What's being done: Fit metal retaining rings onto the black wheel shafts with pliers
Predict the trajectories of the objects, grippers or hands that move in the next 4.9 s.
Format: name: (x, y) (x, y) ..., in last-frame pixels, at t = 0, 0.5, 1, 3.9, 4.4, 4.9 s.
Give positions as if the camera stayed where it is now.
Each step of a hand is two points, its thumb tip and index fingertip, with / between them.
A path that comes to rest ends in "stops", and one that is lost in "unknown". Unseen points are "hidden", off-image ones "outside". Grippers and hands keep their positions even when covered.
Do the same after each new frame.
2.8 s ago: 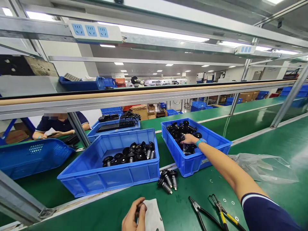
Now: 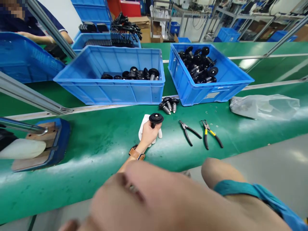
black wheel with metal shaft: (156, 119) (154, 119) (156, 122) (155, 120) (155, 124) (148, 122)
black-handled pliers: (188, 131) (188, 131) (181, 129) hidden hidden (162, 118)

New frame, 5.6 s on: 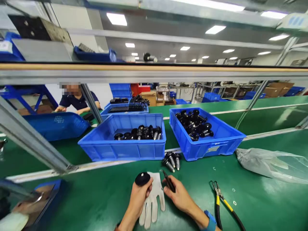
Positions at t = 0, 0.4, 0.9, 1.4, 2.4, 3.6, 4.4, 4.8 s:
black wheel with metal shaft: (142, 179) (145, 178) (145, 178) (147, 179) (150, 185) (153, 182) stops
black-handled pliers: (169, 182) (167, 182) (167, 185) (168, 186) (169, 188) stops
left hand: (156, 176)/(150, 184) (157, 177)/(151, 183) (158, 179)/(151, 185) (158, 182)/(152, 189) (157, 187)/(156, 184) (155, 186)/(158, 183) stops
right hand: (164, 185)/(165, 183) (168, 186)/(167, 180) (168, 188)/(166, 181) (172, 188)/(166, 182) (174, 192)/(171, 189) (175, 192)/(173, 192) (177, 196)/(174, 194) (177, 197)/(174, 194)

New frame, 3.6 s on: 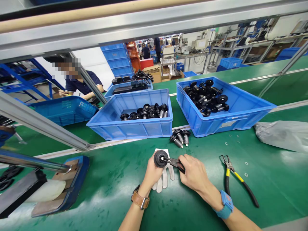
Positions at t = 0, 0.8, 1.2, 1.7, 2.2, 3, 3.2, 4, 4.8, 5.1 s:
black-handled pliers: (177, 164) (177, 164) (177, 165) (176, 164) (179, 162) (175, 165) (174, 165) (195, 169) stops
yellow-and-black-handled pliers: (233, 175) (233, 175) (233, 175) (233, 175) (233, 175) (233, 175) (233, 175) (231, 174) (183, 175) (184, 175)
left hand: (163, 161)/(166, 159) (162, 161)/(166, 158) (162, 160)/(166, 158) (161, 160)/(165, 157) (162, 161)/(167, 157) (163, 160)/(165, 151) (163, 160)/(165, 151) (165, 156)/(162, 152) (166, 164)/(169, 158) (166, 164)/(170, 159)
right hand: (183, 166)/(181, 166) (185, 170)/(182, 167) (185, 170)/(182, 168) (183, 168)/(180, 166) (186, 167)/(182, 165) (183, 171)/(180, 169) (182, 171)/(180, 169) (223, 175)/(242, 172) (183, 182)/(186, 174) (183, 181)/(186, 175)

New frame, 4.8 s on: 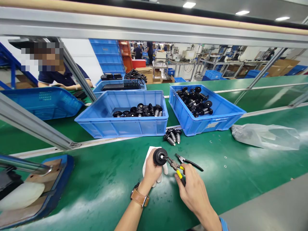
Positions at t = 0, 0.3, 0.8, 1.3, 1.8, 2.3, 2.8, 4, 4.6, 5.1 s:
black wheel with metal shaft: (160, 157) (161, 157) (161, 157) (163, 159) (162, 158) (152, 148) (135, 105) hidden hidden hidden
black wheel with metal shaft: hidden hidden hidden hidden hidden hidden hidden hidden (195, 101) (180, 159)
yellow-and-black-handled pliers: (177, 169) (178, 169) (177, 169) (179, 170) (178, 170) (214, 166) (215, 166) (220, 169) stops
left hand: (161, 159)/(165, 154) (161, 160)/(165, 154) (160, 159)/(165, 156) (162, 163)/(167, 158) (162, 161)/(166, 155) (159, 151)/(158, 149) (135, 105)/(134, 104) (170, 160)/(173, 161) (166, 157)/(168, 157) (177, 165)/(178, 156)
right hand: (177, 174)/(179, 168) (177, 174)/(179, 168) (178, 174)/(180, 165) (181, 174)/(180, 166) (182, 175)/(181, 175) (210, 167)/(217, 164) (211, 168)/(214, 164) (184, 101)/(186, 99) (195, 100)/(196, 93) (188, 164)/(173, 147)

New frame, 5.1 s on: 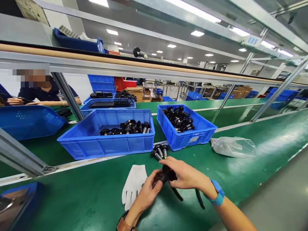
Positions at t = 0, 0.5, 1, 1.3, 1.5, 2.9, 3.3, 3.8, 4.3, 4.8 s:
black wheel with metal shaft: (166, 173) (158, 176) (157, 176) (157, 175) (156, 174) (159, 177) (160, 183) (155, 177) (149, 172) (150, 175)
black-handled pliers: (177, 193) (177, 193) (177, 193) (177, 193) (177, 193) (177, 193) (177, 193) (177, 193) (172, 178) (169, 184)
left hand: (163, 180)/(165, 171) (160, 180)/(162, 171) (160, 179)/(161, 177) (161, 178)/(161, 177) (160, 177)/(159, 173) (166, 182)/(163, 180) (170, 189)/(168, 191) (166, 181)/(162, 186) (158, 172)/(154, 180) (159, 180)/(153, 187)
right hand: (173, 177)/(159, 161) (158, 186)/(158, 167) (180, 176)/(177, 173) (199, 178)/(196, 175) (212, 176)/(209, 172) (217, 226)/(210, 221) (173, 195)/(169, 191) (168, 185)/(163, 181) (173, 182)/(174, 178) (172, 186)/(169, 180)

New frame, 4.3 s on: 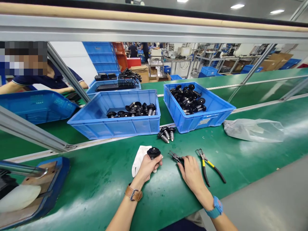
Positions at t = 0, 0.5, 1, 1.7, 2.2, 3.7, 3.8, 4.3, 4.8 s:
black wheel with metal shaft: (154, 153) (156, 156) (156, 157) (157, 158) (156, 157) (161, 161) stops
black-handled pliers: (178, 159) (175, 164) (174, 163) (173, 163) (174, 164) (177, 165) stops
left hand: (163, 155)/(160, 161) (165, 161)/(159, 167) (165, 163)/(158, 168) (165, 164)/(158, 169) (165, 163)/(159, 167) (165, 165)/(166, 160) (165, 165)/(166, 162) stops
right hand: (179, 163)/(180, 159) (177, 166)/(175, 161) (177, 165)/(174, 159) (177, 165)/(173, 159) (179, 163)/(174, 155) (182, 166)/(182, 167) (181, 166)/(181, 167) (186, 167)/(184, 167) (185, 168)/(183, 168)

